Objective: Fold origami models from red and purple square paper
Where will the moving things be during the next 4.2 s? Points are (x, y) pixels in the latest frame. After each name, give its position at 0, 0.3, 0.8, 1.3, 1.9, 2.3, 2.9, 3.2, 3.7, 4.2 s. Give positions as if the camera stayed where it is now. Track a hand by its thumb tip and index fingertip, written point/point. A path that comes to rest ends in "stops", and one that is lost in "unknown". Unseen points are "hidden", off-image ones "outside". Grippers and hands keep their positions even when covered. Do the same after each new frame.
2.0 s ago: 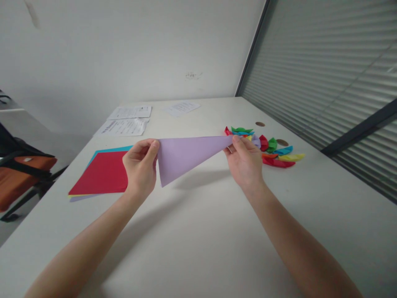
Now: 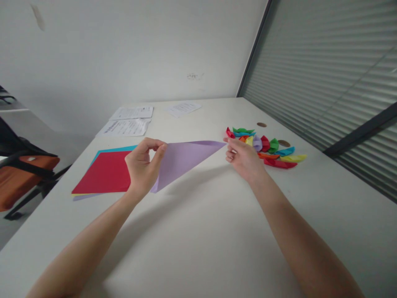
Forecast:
purple origami paper: (182, 159) (195, 168) (199, 179) (201, 180) (203, 176) (206, 155) (209, 156) stops
left hand: (166, 145)/(165, 148) (187, 160)/(190, 161) (198, 166)/(199, 167) (195, 164)/(194, 168) (196, 170)/(191, 167) (181, 159)/(171, 146) (174, 147)/(170, 146) (171, 144)/(167, 152) stops
right hand: (228, 137)/(228, 142) (204, 162)/(204, 155) (203, 164)/(201, 168) (203, 164)/(203, 166) (209, 156)/(208, 160) (227, 140)/(227, 142) (230, 137)/(229, 139) stops

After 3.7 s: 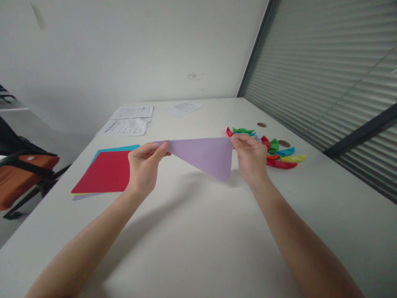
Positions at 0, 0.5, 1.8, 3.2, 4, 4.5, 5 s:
purple origami paper: (207, 154) (208, 153) (212, 157) (217, 159) (220, 157) (225, 165) (216, 173)
left hand: (169, 145)/(166, 151) (169, 146)/(165, 150) (168, 146)/(168, 148) (179, 155)/(177, 156) (176, 154)/(174, 155) (184, 169)/(190, 165) (194, 193)/(200, 190)
right hand: (230, 137)/(231, 138) (230, 138)/(231, 139) (230, 140)/(229, 140) (231, 140)/(231, 140) (234, 137)/(234, 138) (232, 143)/(232, 144) (214, 156)/(213, 158)

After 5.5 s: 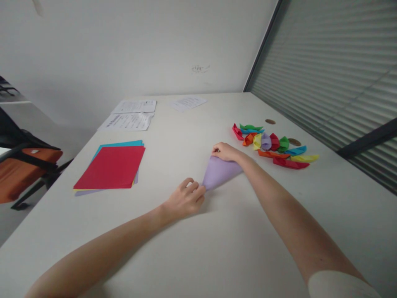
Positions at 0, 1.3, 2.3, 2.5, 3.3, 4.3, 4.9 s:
left hand: (202, 194)/(201, 198) (206, 201)/(205, 203) (206, 207)/(203, 208) (203, 211)/(203, 210) (200, 208)/(203, 211) (208, 198)/(213, 188) (206, 206)/(213, 190)
right hand: (212, 155)/(212, 156) (204, 158)/(204, 161) (205, 159)/(204, 161) (205, 159)/(204, 159) stops

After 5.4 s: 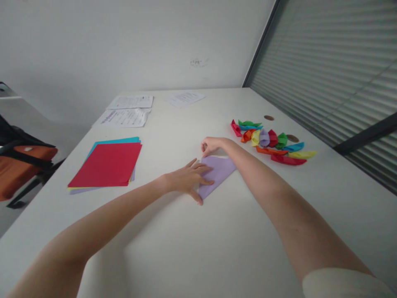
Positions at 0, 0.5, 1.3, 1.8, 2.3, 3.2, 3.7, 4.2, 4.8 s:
right hand: (203, 158)/(202, 154) (204, 154)/(202, 147) (213, 219)/(207, 200) (216, 212)/(212, 198) (230, 188)/(228, 182) (223, 201)/(219, 189) (258, 158)/(258, 157) (251, 173)/(245, 167) (231, 197)/(224, 186)

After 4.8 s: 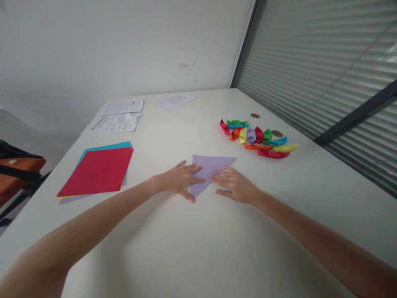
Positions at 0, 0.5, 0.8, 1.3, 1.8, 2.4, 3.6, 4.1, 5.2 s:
right hand: (217, 191)/(211, 181) (215, 197)/(208, 182) (214, 200)/(206, 189) (240, 161)/(235, 159) (203, 213)/(197, 197) (204, 208)/(196, 195) (203, 215)/(195, 193) (203, 216)/(195, 192) (187, 215)/(184, 188)

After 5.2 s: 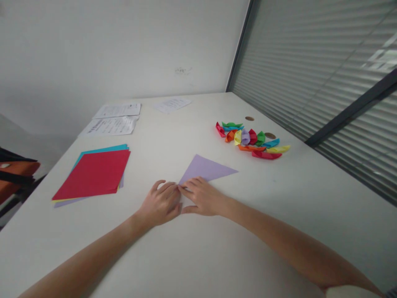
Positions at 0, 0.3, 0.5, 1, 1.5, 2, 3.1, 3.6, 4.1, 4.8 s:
purple origami paper: (205, 170) (204, 169) (203, 170) (204, 171) (203, 172) (204, 172) (197, 170) (199, 176) (190, 171) (198, 177)
left hand: (179, 203)/(183, 194) (178, 202)/(180, 192) (177, 200)/(180, 191) (177, 200)/(180, 192) (174, 197)/(176, 196) (188, 189)/(191, 182) (185, 167)/(180, 158) (186, 186)/(200, 175) (187, 187)/(192, 178) (200, 217)/(199, 193)
right hand: (181, 214)/(178, 189) (188, 209)/(186, 187) (212, 195)/(209, 180) (220, 187)/(217, 176) (234, 183)/(230, 178) (229, 178)/(225, 174) (206, 163)/(214, 146) (205, 167)/(207, 164) (200, 188)/(193, 183) (201, 169)/(197, 169)

